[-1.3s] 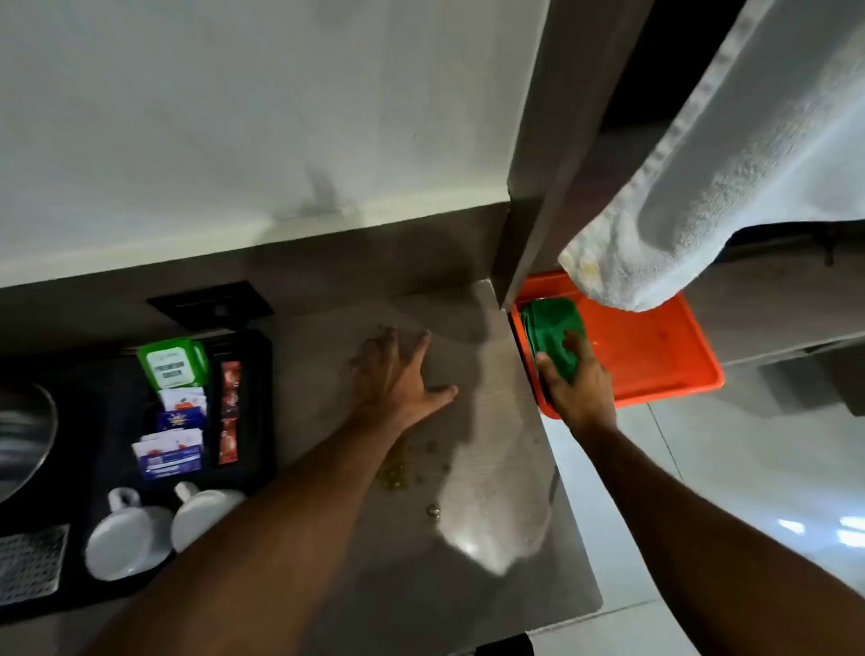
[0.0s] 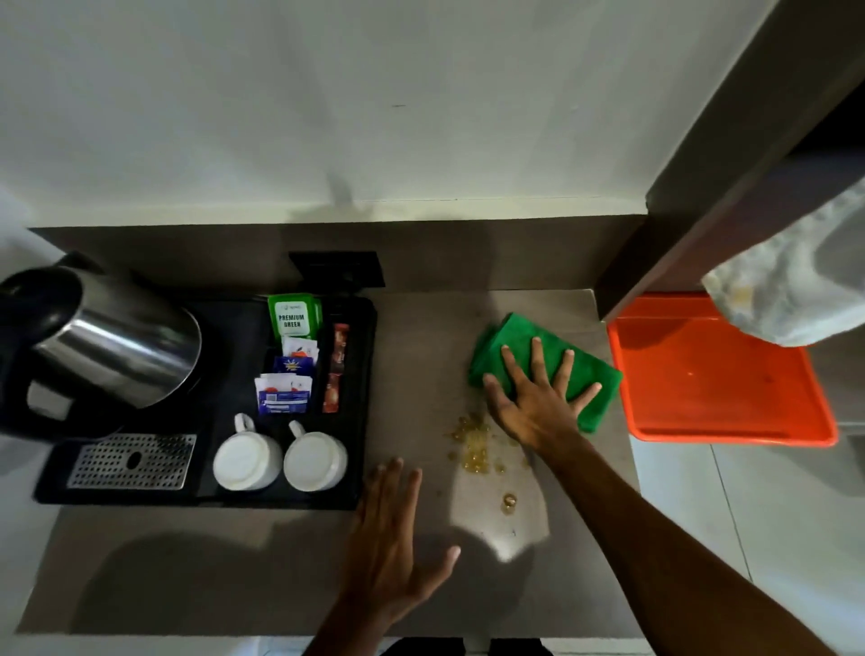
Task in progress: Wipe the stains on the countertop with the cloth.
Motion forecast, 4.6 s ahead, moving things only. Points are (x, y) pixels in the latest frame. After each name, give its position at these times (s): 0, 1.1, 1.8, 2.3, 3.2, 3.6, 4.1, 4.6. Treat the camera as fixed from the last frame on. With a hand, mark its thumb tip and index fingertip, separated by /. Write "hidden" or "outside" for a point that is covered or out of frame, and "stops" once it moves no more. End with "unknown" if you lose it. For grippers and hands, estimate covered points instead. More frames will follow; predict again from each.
green cloth: (545, 369) (522, 344) (489, 436) (531, 479) (522, 577) (545, 354) (606, 565) (607, 566)
left hand: (458, 549)/(417, 467) (426, 584)/(405, 494) (418, 589)/(395, 506) (418, 588)/(387, 505) (412, 604)/(377, 519) (412, 603)/(376, 517) (416, 615)/(380, 525) (498, 544)/(457, 475)
right hand: (490, 376)/(505, 345) (497, 361)/(489, 333) (467, 467)/(451, 428) (505, 506)/(495, 461) (481, 620)/(479, 559) (520, 380)/(511, 347) (563, 650)/(566, 556) (648, 634)/(594, 579)

